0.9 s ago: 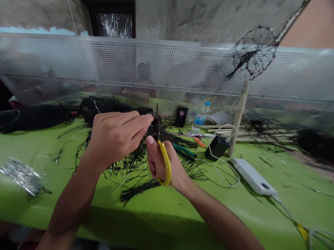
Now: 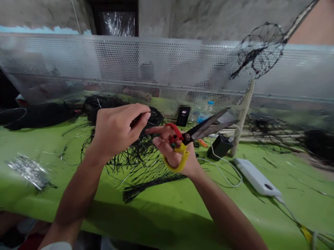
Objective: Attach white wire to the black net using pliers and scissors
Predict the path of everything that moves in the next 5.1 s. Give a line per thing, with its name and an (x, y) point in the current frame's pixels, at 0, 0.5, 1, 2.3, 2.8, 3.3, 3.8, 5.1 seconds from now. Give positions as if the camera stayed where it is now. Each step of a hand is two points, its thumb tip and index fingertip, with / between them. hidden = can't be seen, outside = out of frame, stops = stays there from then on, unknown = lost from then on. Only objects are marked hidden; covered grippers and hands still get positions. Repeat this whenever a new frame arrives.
scissors with red and yellow handles: (188, 138) (202, 118) (214, 114) (174, 142) (158, 143) (161, 142) (161, 144) (181, 124)
black net threaded with white wire: (133, 151) (136, 149) (149, 164) (121, 154) (117, 148) (122, 155) (124, 158) (111, 147)
left hand: (146, 113)/(148, 115) (146, 118)/(151, 115) (169, 151)/(157, 141) (150, 114)/(150, 114) (140, 110)/(144, 107) (149, 118)/(151, 119) (151, 121)/(150, 125) (131, 103)/(134, 103)
right hand: (152, 136)/(166, 148) (163, 133)/(185, 139) (172, 134)/(188, 133) (178, 128)/(172, 174) (157, 129)/(156, 169) (155, 135)/(152, 167) (151, 135)/(152, 163) (160, 123)/(152, 122)

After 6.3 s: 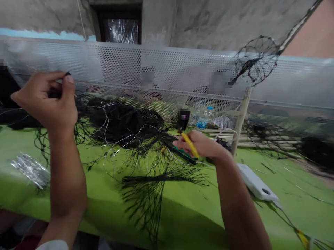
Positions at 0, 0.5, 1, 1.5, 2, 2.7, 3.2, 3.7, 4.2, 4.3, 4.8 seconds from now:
scissors with red and yellow handles: (187, 141) (167, 173) stops
black net threaded with white wire: (76, 128) (126, 134) (157, 130) (161, 154) (161, 156) (152, 164) (150, 162) (154, 158) (166, 155) stops
left hand: (75, 84)/(68, 74) (120, 90)/(120, 90) (138, 141)/(153, 132) (164, 124)/(164, 131) (166, 127)/(165, 127) (164, 123)/(163, 122) (156, 119)/(157, 123) (158, 121)/(161, 121) (157, 119)/(160, 127) (154, 119)/(160, 126) (160, 123)/(162, 128)
right hand: (172, 145)/(180, 152) (164, 133)/(149, 129) (187, 113)/(175, 121) (172, 115)/(170, 123) (171, 119)/(168, 122) (153, 135)/(159, 143) (150, 136)/(152, 141) (161, 125)/(162, 132) (182, 113)/(180, 120) (183, 113)/(180, 119) (187, 112)/(184, 117)

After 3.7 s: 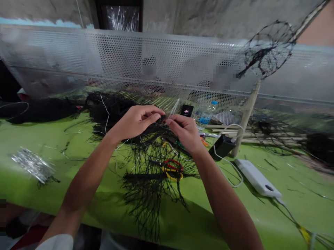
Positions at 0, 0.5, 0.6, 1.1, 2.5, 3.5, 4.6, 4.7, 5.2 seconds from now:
black net threaded with white wire: (157, 154) (169, 152) (170, 152) (171, 153) (156, 164) (145, 140) (151, 159) (151, 159) (150, 153)
left hand: (161, 116)/(165, 116) (161, 113)/(164, 122) (158, 113)/(164, 120) (164, 117)/(166, 123) (166, 116)/(169, 116) (144, 95)/(146, 99) (152, 101)/(150, 106) (152, 102)/(150, 106) (145, 100)/(145, 102)
right hand: (165, 120)/(165, 127) (188, 107)/(185, 115) (190, 107)/(186, 114) (194, 105)/(190, 111) (162, 125)/(170, 135) (170, 127)/(168, 126) (160, 131)/(161, 134) (159, 133)/(162, 138) (166, 126)/(165, 129)

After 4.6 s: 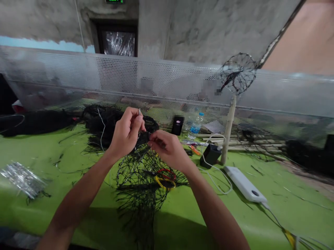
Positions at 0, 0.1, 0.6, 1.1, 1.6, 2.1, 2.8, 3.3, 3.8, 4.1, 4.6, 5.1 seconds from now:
black net threaded with white wire: (142, 167) (142, 167) (141, 160) (139, 158) (135, 157) (137, 164) (135, 167) (135, 169) (142, 165) (153, 166) (156, 166) (139, 126)
left hand: (142, 116)/(141, 120) (142, 117)/(141, 120) (136, 115)/(137, 117) (133, 110)/(132, 113) (129, 109)/(130, 111) (131, 109)/(130, 112) (134, 108)/(134, 112) (135, 111)/(136, 113) (146, 127)/(143, 117) (153, 140)/(154, 113) (157, 137)/(156, 117) (143, 119)/(146, 118)
right hand: (151, 141)/(152, 144) (150, 143)/(152, 147) (156, 137)/(155, 139) (159, 132)/(153, 131) (159, 136)/(156, 139) (153, 145)/(157, 149) (141, 145)/(142, 146) (150, 138)/(152, 144) (156, 136)/(158, 141) (161, 132)/(162, 138) (164, 131)/(165, 134) (187, 146)/(187, 149)

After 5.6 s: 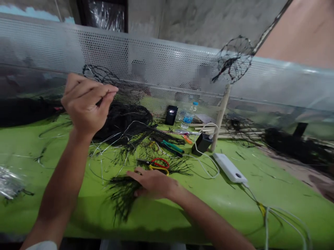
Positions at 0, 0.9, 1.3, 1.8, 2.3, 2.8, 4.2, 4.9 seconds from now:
black net threaded with white wire: (107, 87) (129, 155) (123, 147) stops
bundle of black netting: (130, 184) (139, 166) stops
spool of dark red thread: hidden hidden hidden (176, 120) (171, 120) (177, 117) (180, 132) (192, 131)
left hand: (114, 92)/(117, 89) (135, 146)/(145, 144) (138, 145)/(149, 137) (173, 134)/(181, 110) (161, 122)/(164, 120) (157, 116)/(156, 119) (119, 86)/(118, 93) (125, 101)/(122, 99)

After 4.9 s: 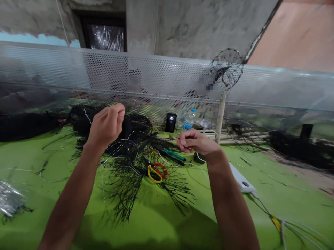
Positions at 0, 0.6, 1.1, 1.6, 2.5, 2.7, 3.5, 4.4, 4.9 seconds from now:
spool of dark red thread: (190, 140) (188, 136) (186, 133) (179, 130) (176, 139) (176, 139) (213, 128) (177, 134) (177, 133)
left hand: (124, 114)/(121, 112) (91, 103)/(92, 98) (57, 98)/(60, 91) (112, 101)/(110, 97) (134, 115)/(126, 127) (117, 106)/(112, 119) (140, 132)/(115, 148) (48, 89)/(45, 105) (25, 103)/(28, 115)
right hand: (180, 142)/(185, 147) (178, 142)/(181, 143) (176, 137)/(176, 132) (169, 134)/(173, 132) (165, 144)/(170, 147) (164, 143)/(167, 145) (205, 123)/(208, 122) (170, 135)/(167, 130) (169, 135)/(172, 133)

